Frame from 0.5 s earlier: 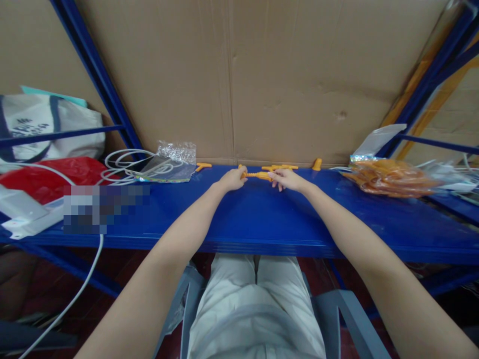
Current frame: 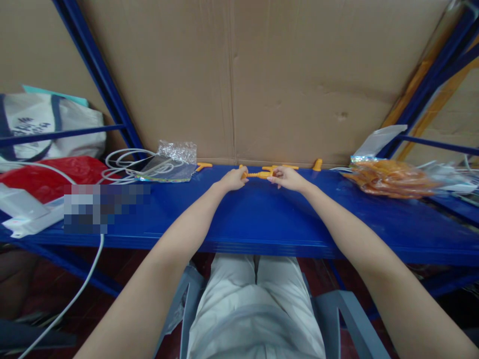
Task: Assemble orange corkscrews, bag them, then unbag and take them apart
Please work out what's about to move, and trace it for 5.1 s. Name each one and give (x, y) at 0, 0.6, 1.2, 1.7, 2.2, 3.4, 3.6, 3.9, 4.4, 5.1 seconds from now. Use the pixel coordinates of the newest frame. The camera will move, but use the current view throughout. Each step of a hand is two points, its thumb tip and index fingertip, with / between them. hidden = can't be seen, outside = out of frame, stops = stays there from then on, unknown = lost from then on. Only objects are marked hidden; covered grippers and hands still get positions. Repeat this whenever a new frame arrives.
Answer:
left hand: (245, 181)/(247, 175) (245, 181)/(247, 176) (245, 181)/(248, 176) (246, 181)/(247, 176) (250, 179)/(248, 178) (254, 161)/(252, 170) (252, 161)/(251, 169) (251, 161)/(251, 168) (252, 161)/(252, 171) (257, 164)/(254, 170)
right hand: (264, 179)/(270, 177) (265, 181)/(270, 172) (264, 179)/(269, 173) (264, 178)/(272, 175) (265, 176)/(271, 174) (271, 164)/(275, 175) (270, 166)/(273, 177) (270, 166)/(270, 177) (272, 166)/(273, 175) (269, 172)/(271, 180)

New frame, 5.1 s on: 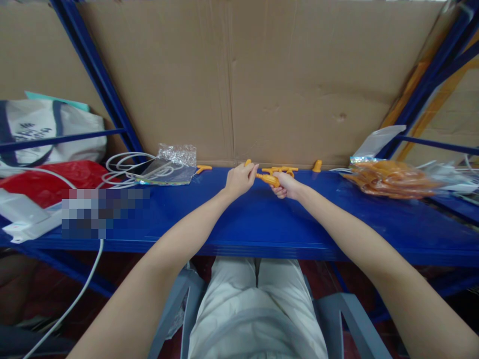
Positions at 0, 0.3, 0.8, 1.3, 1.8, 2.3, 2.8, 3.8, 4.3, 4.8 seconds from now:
orange T-handle corkscrew: (257, 175) (257, 176) (256, 176) (252, 168) (289, 152) (268, 161) (270, 170) (268, 171) stops
orange corkscrew sleeve: (271, 181) (270, 181) (269, 183) (268, 172) (299, 160) (270, 174) (270, 178) stops
left hand: (257, 166)/(254, 172) (256, 167)/(253, 173) (255, 167)/(251, 174) (253, 173)/(254, 163) (256, 176)/(255, 164) (256, 178)/(257, 171) (256, 179)/(256, 173) (255, 185)/(256, 177) (225, 171)/(224, 165) unknown
right hand: (269, 174)/(271, 182) (269, 176)/(270, 183) (267, 176)/(268, 185) (267, 167)/(265, 169) (288, 159)/(293, 154) (267, 178)/(266, 167) (267, 181)/(265, 169) (271, 179)/(267, 178) unknown

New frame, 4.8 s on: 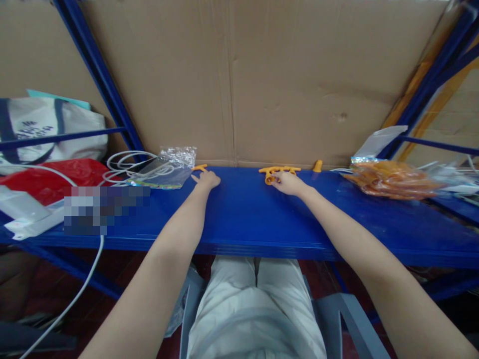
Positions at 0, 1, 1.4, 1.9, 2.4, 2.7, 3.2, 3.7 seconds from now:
orange T-handle corkscrew: (205, 169) (210, 171) (245, 175) (248, 175) (243, 176) stops
right hand: (272, 182)/(267, 182) (272, 182)/(267, 179) (272, 181)/(267, 179) (275, 173)/(272, 173) (309, 162)/(313, 152) (309, 170)/(310, 160) (309, 171)/(311, 161) (311, 172)/(316, 160)

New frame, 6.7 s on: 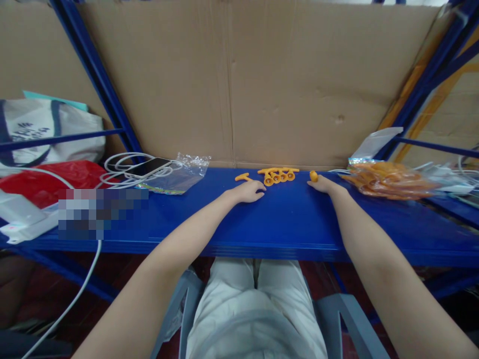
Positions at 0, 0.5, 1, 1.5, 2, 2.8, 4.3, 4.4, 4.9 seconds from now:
orange corkscrew sleeve: hidden (312, 177) (305, 173) (297, 169) (280, 175) (280, 177) (272, 177) stops
left hand: (262, 194)/(266, 192) (259, 191)/(264, 178) (243, 184)/(250, 180) (236, 183)/(236, 181) (245, 181)/(245, 177) (246, 181)/(246, 176) stops

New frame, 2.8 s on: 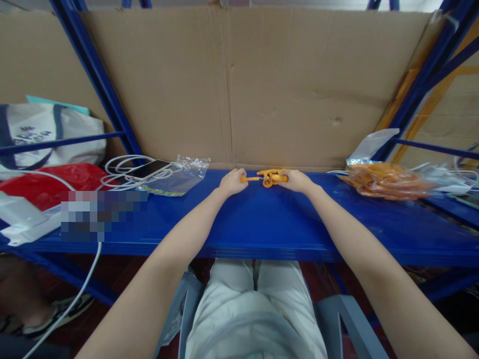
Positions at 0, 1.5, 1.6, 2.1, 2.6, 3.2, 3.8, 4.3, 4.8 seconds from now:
orange T-handle corkscrew: (249, 178) (250, 178) (250, 179) (251, 178) (251, 177) (251, 179) (250, 178) (250, 177) (277, 159)
orange corkscrew sleeve: (279, 178) (271, 178) (270, 178) (271, 178) (270, 176) (270, 179) (270, 178) (269, 177) (291, 161)
left hand: (245, 182)/(245, 177) (247, 181)/(248, 175) (247, 181)/(248, 176) (248, 182)/(248, 175) (247, 181)/(249, 175) (248, 181)/(249, 175) (247, 181)/(249, 175) (247, 180)/(248, 174) (248, 181)/(247, 166)
right hand: (276, 183)/(278, 180) (272, 167)/(271, 184) (271, 169)/(269, 181) (272, 166)/(272, 185) (268, 170)/(274, 184) (268, 172)/(270, 184) (268, 168)/(273, 186) (269, 167)/(267, 181) (283, 162)/(285, 158)

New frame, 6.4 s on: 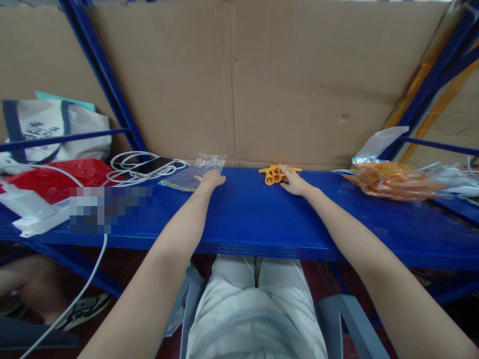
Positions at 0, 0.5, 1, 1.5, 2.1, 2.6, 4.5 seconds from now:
orange T-handle corkscrew: (268, 172) (265, 172) (266, 172) (275, 173) (283, 176) hidden (258, 186)
clear plastic bag: (195, 174) (227, 173) (236, 177) (235, 178) (238, 178) (238, 178) (257, 181)
orange corkscrew with sleeve: (293, 172) (293, 172) (293, 172) (304, 174) (313, 174) stops
left hand: (222, 177)/(219, 176) (250, 184)/(249, 177) (249, 188)/(251, 178) (249, 181)/(244, 178) (238, 182)/(233, 180) (236, 182)/(236, 177) unknown
right hand: (280, 183)/(277, 163) (266, 185)/(262, 177) (266, 184)/(264, 180) (278, 182)/(277, 180) (288, 183)/(285, 180) unknown

